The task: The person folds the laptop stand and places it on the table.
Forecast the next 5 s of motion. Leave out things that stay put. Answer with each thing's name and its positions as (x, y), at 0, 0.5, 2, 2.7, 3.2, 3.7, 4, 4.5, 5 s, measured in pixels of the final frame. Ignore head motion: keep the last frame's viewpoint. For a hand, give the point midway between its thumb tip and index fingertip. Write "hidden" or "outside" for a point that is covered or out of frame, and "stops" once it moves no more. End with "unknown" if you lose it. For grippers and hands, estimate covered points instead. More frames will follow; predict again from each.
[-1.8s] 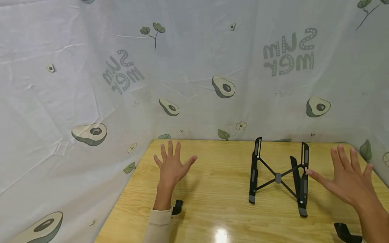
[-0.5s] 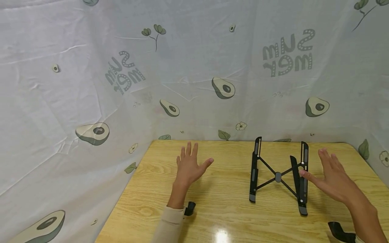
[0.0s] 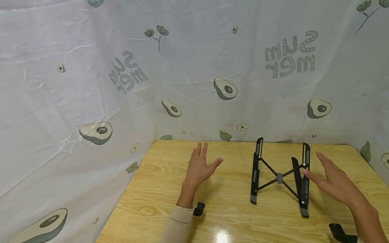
left hand: (209, 151) (221, 153) (252, 159) (251, 162) (252, 163) (254, 164) (255, 164) (255, 164) (260, 165)
right hand: (307, 159) (306, 161) (301, 167) (301, 171) (302, 172) (302, 172) (302, 172) (302, 172) (297, 171)

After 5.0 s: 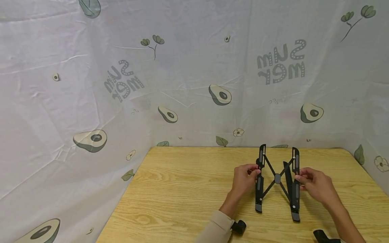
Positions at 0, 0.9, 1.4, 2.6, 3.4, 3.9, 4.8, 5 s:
left hand: (255, 169) (257, 169) (259, 169) (262, 170) (265, 170) (271, 172) stops
right hand: (292, 175) (289, 175) (288, 176) (286, 176) (283, 175) (280, 175) stops

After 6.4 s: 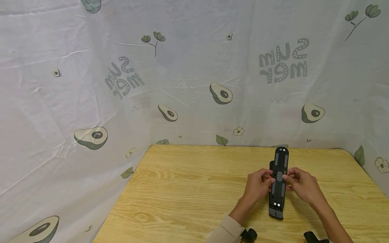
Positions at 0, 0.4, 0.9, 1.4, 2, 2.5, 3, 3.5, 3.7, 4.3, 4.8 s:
left hand: (270, 176) (268, 178) (268, 184) (266, 195) (265, 201) (265, 202) (264, 202) (262, 200) (261, 199) (259, 197) (257, 196)
right hand: (279, 175) (278, 174) (280, 169) (281, 165) (280, 157) (280, 154) (280, 155) (282, 157) (283, 157) (285, 159) (287, 159)

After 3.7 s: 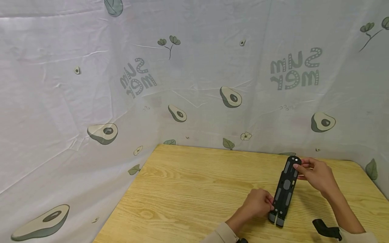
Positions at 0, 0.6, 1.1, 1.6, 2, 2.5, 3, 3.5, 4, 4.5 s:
left hand: (266, 206) (264, 203) (262, 202) (260, 199) (259, 198) (258, 196) (257, 194) (255, 191) (254, 189) (252, 186)
right hand: (291, 164) (293, 166) (295, 166) (297, 168) (297, 169) (298, 168) (298, 169) (298, 171) (299, 173) (296, 176)

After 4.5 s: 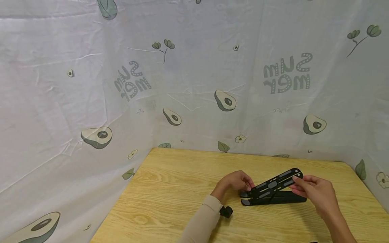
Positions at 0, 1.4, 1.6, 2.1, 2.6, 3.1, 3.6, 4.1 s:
left hand: (247, 189) (245, 186) (246, 185) (247, 187) (249, 187) (250, 191) stops
right hand: (290, 178) (287, 180) (289, 182) (289, 185) (290, 185) (290, 186) stops

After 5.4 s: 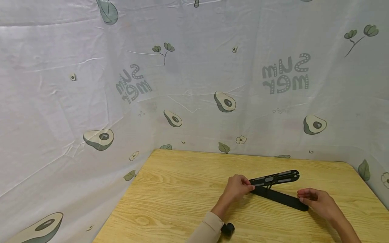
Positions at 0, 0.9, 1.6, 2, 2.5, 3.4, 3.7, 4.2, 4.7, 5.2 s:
left hand: (248, 188) (246, 184) (245, 181) (246, 180) (245, 179) (246, 178) (246, 177) (247, 176) stops
right hand: (293, 194) (292, 200) (289, 205) (288, 207) (287, 209) (283, 213) (282, 214) (279, 215) (277, 216) (274, 218)

